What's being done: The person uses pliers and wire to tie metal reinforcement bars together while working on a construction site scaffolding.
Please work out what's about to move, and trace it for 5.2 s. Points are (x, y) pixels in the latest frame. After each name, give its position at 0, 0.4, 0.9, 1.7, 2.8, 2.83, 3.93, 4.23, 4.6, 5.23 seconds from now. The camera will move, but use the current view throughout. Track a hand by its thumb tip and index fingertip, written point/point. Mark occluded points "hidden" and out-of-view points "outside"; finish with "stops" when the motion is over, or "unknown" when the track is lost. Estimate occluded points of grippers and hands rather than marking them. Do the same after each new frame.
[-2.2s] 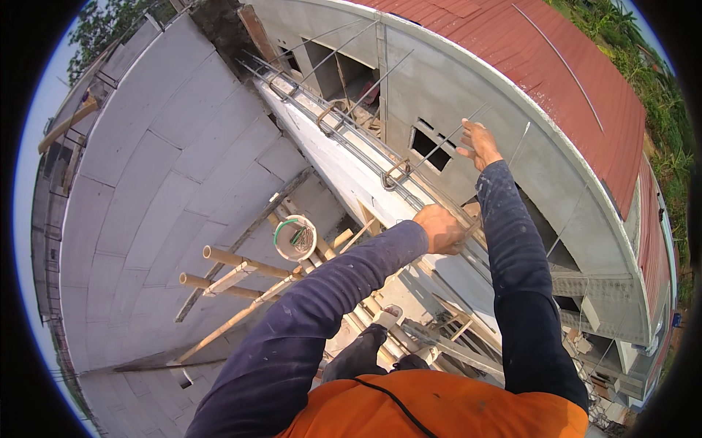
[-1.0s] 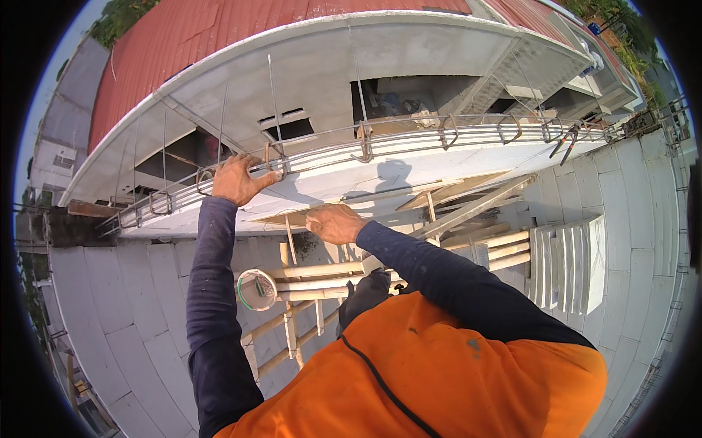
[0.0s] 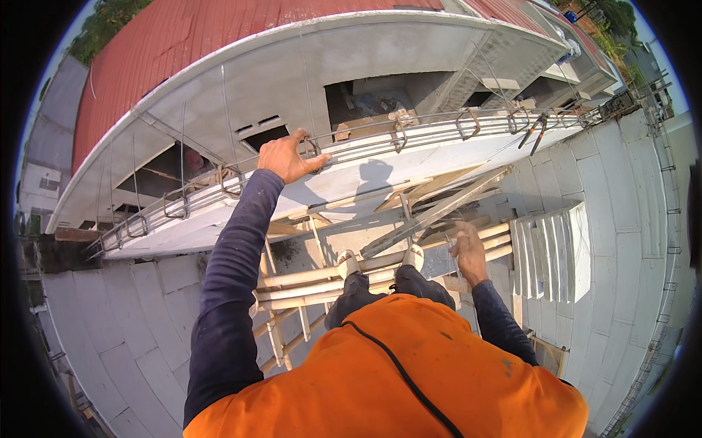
short straight steel rod: hidden hidden hidden hidden (454, 239) (458, 242) (512, 265) (533, 260) (520, 201) (452, 209)
left hand: (325, 161)/(304, 136) (326, 159)/(305, 135) (328, 148)/(307, 114) (354, 255)/(346, 245) (302, 122)/(276, 113) (300, 121)/(272, 114) (332, 155)/(308, 133) (361, 156)/(338, 137) (399, 149)/(369, 127) (427, 190)/(429, 183)
right hand: (463, 232)/(457, 227) (468, 232)/(461, 226) (486, 249)/(484, 253) (508, 274)/(506, 277) (468, 249)/(466, 249) (466, 246)/(464, 246) (513, 270)/(515, 269) (545, 266)/(545, 268) (571, 246)/(571, 245) (517, 248)/(518, 247)

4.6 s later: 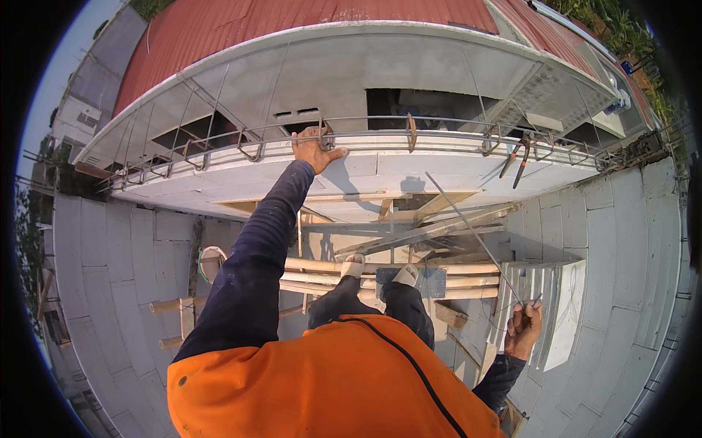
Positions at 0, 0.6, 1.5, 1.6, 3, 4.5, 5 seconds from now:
short straight steel rod: (475, 235) (373, 223) (332, 141) (333, 138) (328, 105) stops
left hand: (347, 154)/(326, 129) (349, 197)/(361, 192) (334, 168)/(339, 156) (333, 163)/(338, 154) (326, 154)/(324, 155) (332, 162)/(334, 153) (333, 163)/(334, 150)
right hand: (528, 306)/(529, 305) (441, 287)/(444, 286) (337, 187)/(338, 190) (335, 183)/(337, 186) (334, 156)/(332, 167) (350, 161)/(345, 167) (346, 159)/(340, 163)

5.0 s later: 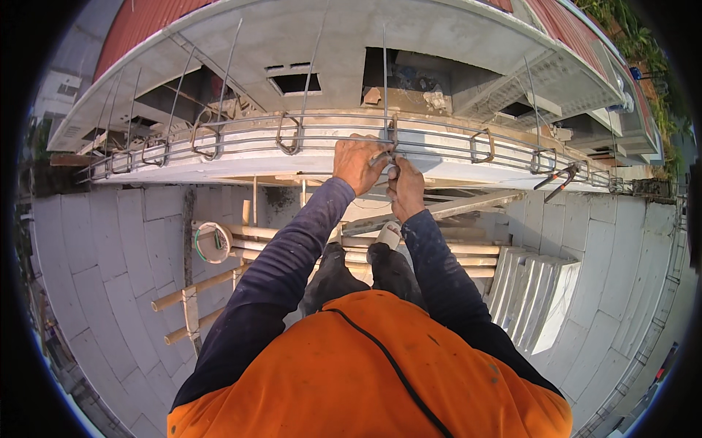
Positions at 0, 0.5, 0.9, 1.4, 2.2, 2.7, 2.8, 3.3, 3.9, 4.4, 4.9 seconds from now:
short straight steel rod: (385, 93) (370, 126) (366, 180) (438, 225) (402, 71) (403, 84) (402, 85) (388, 74) (423, 74) (403, 74) (402, 73)
thin tie wire: hidden hidden hidden hidden (375, 180) (380, 181) (380, 185) (375, 191) hidden hidden (445, 172)
left hand: (387, 161)/(387, 145) (372, 148)/(362, 128) (373, 189)/(385, 187) (434, 202)/(438, 211) (382, 64)/(372, 57) (412, 93)/(409, 92) (411, 93)/(408, 93) (397, 101)/(394, 98) (423, 112)/(417, 102) (409, 104)/(398, 101) (411, 105)/(399, 103)
right hand: (400, 157)/(392, 161) (394, 160)/(389, 170) (429, 231)/(424, 239) (472, 296)/(470, 289) (399, 159)/(393, 159) (398, 155)/(395, 157) (399, 159)/(396, 159) (390, 158)/(394, 154) (419, 157)/(417, 154) (455, 222)/(441, 227) (399, 158)/(401, 154)

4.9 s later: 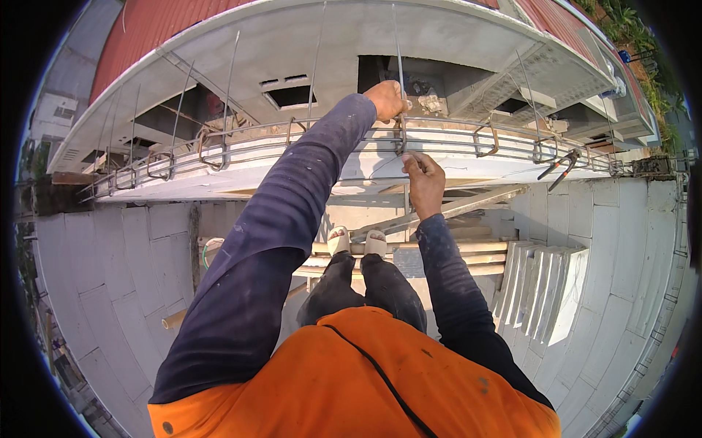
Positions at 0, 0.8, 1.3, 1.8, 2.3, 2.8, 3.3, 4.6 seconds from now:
short straight steel rod: (400, 77) (389, 82) (404, 103) hidden hidden hidden hidden hidden
left hand: (411, 106)/(399, 105) (398, 99)/(384, 88) (154, 282)/(150, 274) (64, 346)/(57, 341) unknown
right hand: (405, 159)/(405, 156) (401, 152)/(400, 150) (409, 145)/(410, 137) (352, 137)/(358, 126) (250, 142)/(259, 133) (244, 138)/(254, 131) (246, 135)/(256, 130) (238, 131)/(247, 126)

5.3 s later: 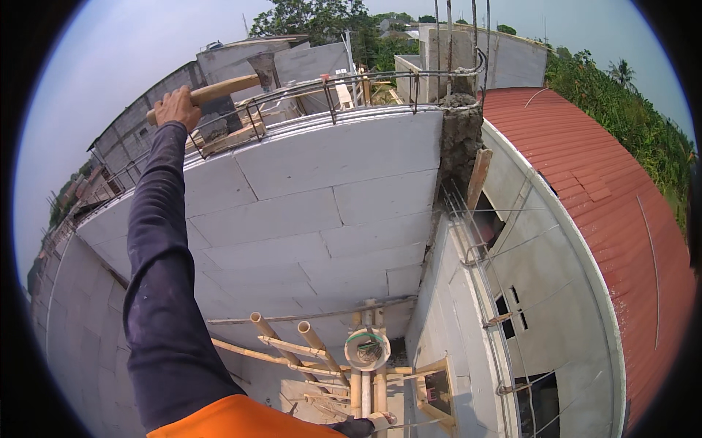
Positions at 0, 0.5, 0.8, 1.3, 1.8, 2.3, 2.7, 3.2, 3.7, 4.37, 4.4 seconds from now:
wooden-handled hatchet: (217, 91) (297, 211) outside hidden hidden hidden hidden hidden hidden hidden hidden
left hand: (193, 108)/(187, 98) (294, 256)/(282, 263) outside unknown

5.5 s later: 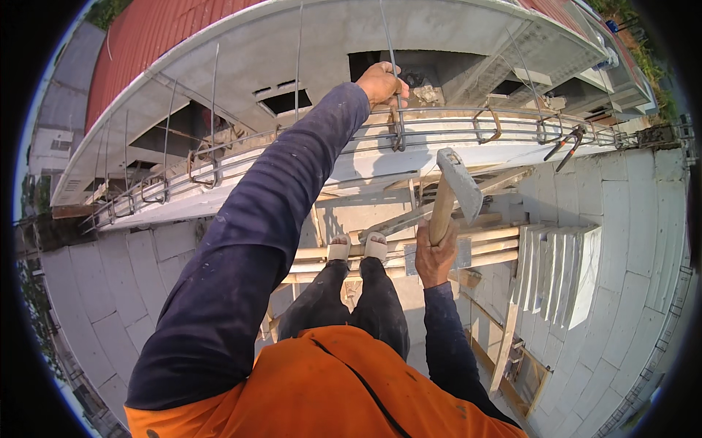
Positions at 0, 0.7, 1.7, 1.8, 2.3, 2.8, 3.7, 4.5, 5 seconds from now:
wooden-handled hatchet: (445, 197) (418, 189) (440, 192) (449, 207) (417, 186) (416, 186) (418, 183) (412, 187) (444, 223)
left hand: (399, 87)/(397, 72) (401, 87)/(397, 73) (395, 88)/(393, 77) (395, 88)/(393, 77) (400, 89)/(397, 78) (397, 88)/(395, 77) (400, 89)/(399, 80) (397, 90)/(396, 82) (410, 107)/(407, 111)
right hand: (423, 222)/(438, 219) (410, 218)/(422, 213) (417, 218)/(432, 213) (417, 219)/(430, 214) (408, 216)/(422, 216) (406, 214)/(417, 214) (409, 209)/(424, 212) (405, 216)/(420, 215) (425, 249)/(433, 256)

